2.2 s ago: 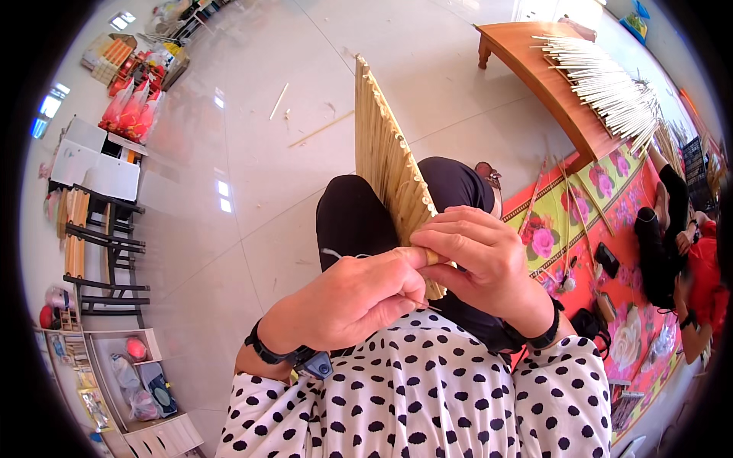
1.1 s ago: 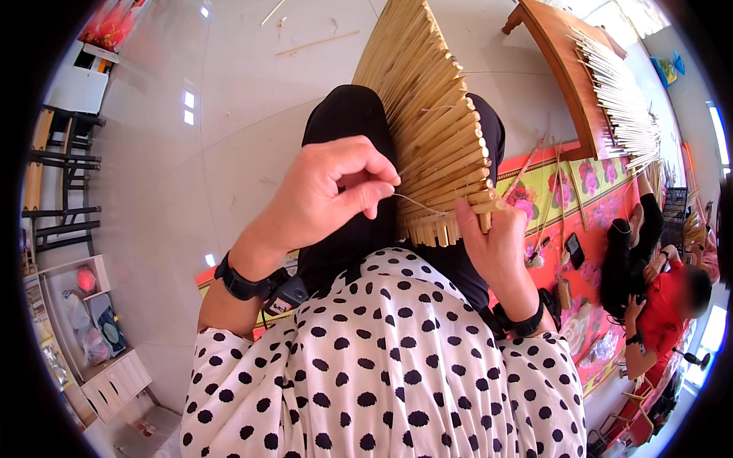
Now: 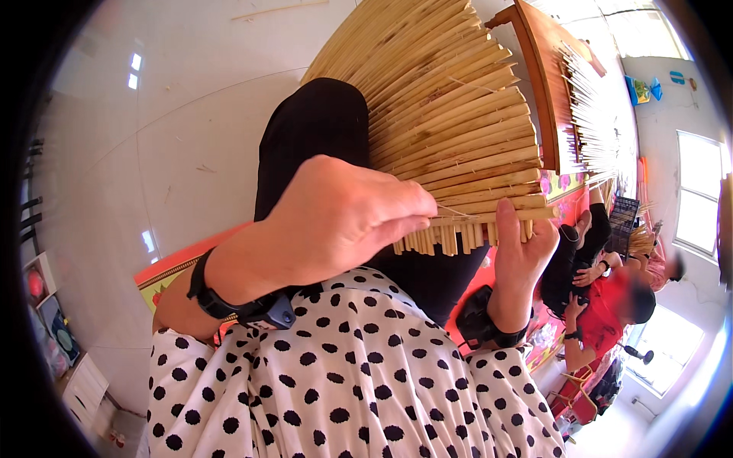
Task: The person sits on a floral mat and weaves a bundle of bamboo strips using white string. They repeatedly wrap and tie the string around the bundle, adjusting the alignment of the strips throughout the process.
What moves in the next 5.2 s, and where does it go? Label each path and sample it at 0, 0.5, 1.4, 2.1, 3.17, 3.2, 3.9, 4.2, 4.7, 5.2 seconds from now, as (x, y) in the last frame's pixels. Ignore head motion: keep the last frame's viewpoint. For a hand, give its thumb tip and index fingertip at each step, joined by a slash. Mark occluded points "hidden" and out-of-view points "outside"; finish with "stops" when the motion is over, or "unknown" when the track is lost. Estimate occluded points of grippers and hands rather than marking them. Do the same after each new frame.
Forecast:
stitched bamboo strip panel: (435, 128) (439, 135) (427, 107) (411, 63) (392, 98) (395, 97) (479, 63) (508, 40) (457, 92) (457, 46)
long metal needle: (444, 218) (449, 216) (419, 176) hidden hidden hidden hidden hidden hidden hidden
white string: (452, 212) (456, 218) (440, 175) (419, 174) (172, 148) (173, 147) outside outside (457, 32) (467, 70)
left hand: (418, 221)/(428, 209) (406, 231)/(421, 217) (378, 183)/(393, 175) (372, 134)/(365, 123) unknown
right hand: (498, 199)/(499, 205) (497, 212)/(500, 210) (455, 188)/(469, 192) (393, 142)/(424, 121) (326, 248)/(338, 224) (327, 249)/(339, 226) (386, 194)/(431, 150) (447, 104)/(479, 89) (471, 97)/(508, 73) (473, 101)/(494, 100)

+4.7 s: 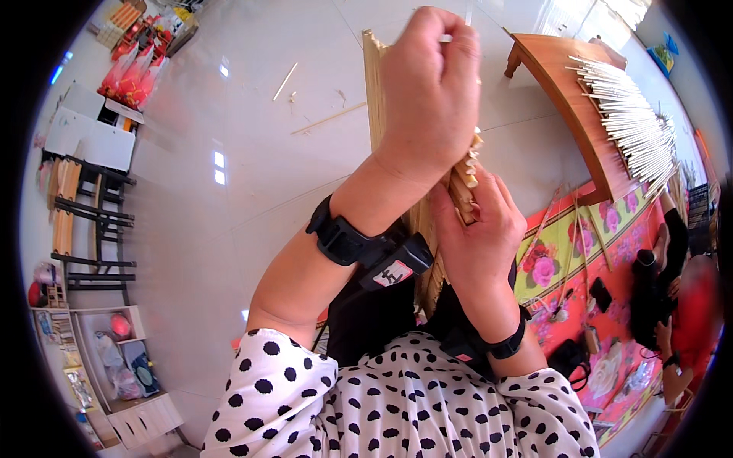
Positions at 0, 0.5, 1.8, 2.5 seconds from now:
stitched bamboo strip panel: (424, 189) (421, 146) (413, 130) (412, 128)
white string: (356, 178) (382, 192) (437, 191) (430, 190)
left hand: (464, 23)/(467, 50) (349, 120)/(350, 119) (406, 209)/(413, 192) (408, 203)/(397, 201)
right hand: (439, 186)/(461, 152) (444, 188)/(465, 178) (466, 199)/(477, 194) (458, 202)/(473, 199)

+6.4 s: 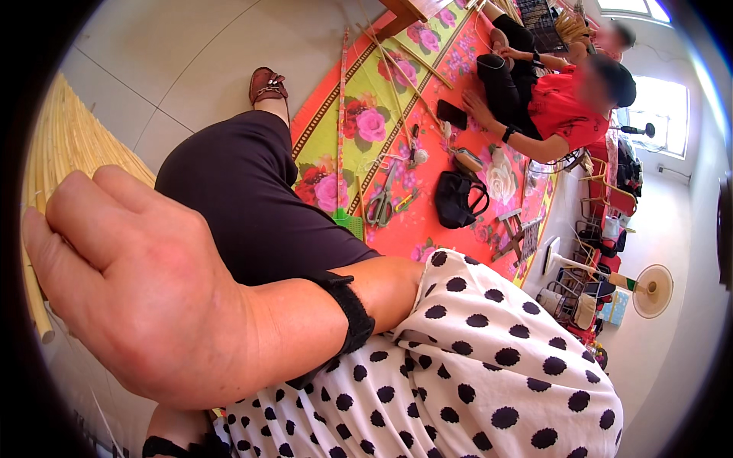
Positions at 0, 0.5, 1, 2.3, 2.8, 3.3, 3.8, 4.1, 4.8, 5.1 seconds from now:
stitched bamboo strip panel: hidden (49, 175) (70, 139) (66, 143) (65, 154) (56, 179) hidden hidden hidden hidden
long metal needle: hidden hidden (84, 269) hidden (88, 260) (93, 297) (90, 306) (88, 311) (85, 322) (83, 317)
white string: hidden (130, 373) (76, 253) hidden (83, 250) (84, 276) (109, 350) (110, 349) (114, 348) (96, 341)

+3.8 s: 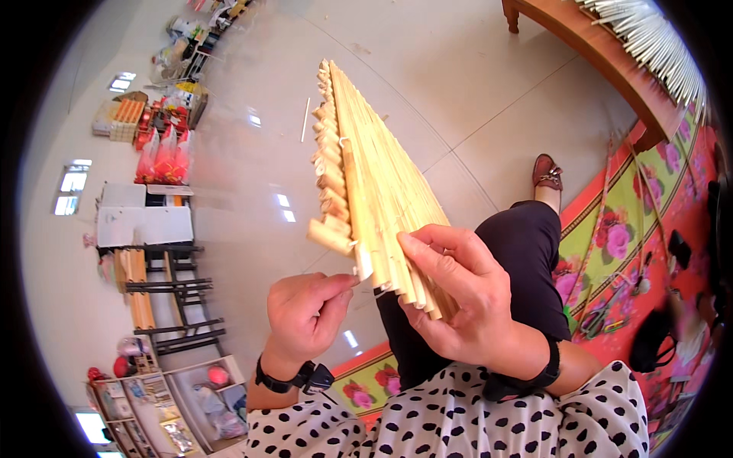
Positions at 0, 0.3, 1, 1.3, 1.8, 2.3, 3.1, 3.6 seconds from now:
stitched bamboo strip panel: (378, 195) (385, 191) (396, 187) (395, 185) (398, 182) (397, 177) (387, 189) (400, 182)
long metal needle: (406, 267) (400, 268) (385, 269) (388, 267) (394, 263) (405, 255) hidden hidden
white string: (383, 293) (386, 294) (396, 295) (387, 284) (394, 283) (414, 257) hidden hidden
left hand: (345, 286)/(351, 280) (348, 291)/(347, 289) (368, 279)/(372, 274) (373, 276)/(374, 269) (376, 272)/(381, 263) (392, 266)/(396, 247) (387, 268)/(390, 259) (413, 259)/(402, 257)
right hand: (415, 300)/(404, 238) (415, 309)/(399, 232) (431, 294)/(420, 218) (433, 294)/(420, 219) (437, 292)/(426, 217) (433, 291)/(438, 206) (430, 295)/(422, 219) (449, 253)/(449, 211)

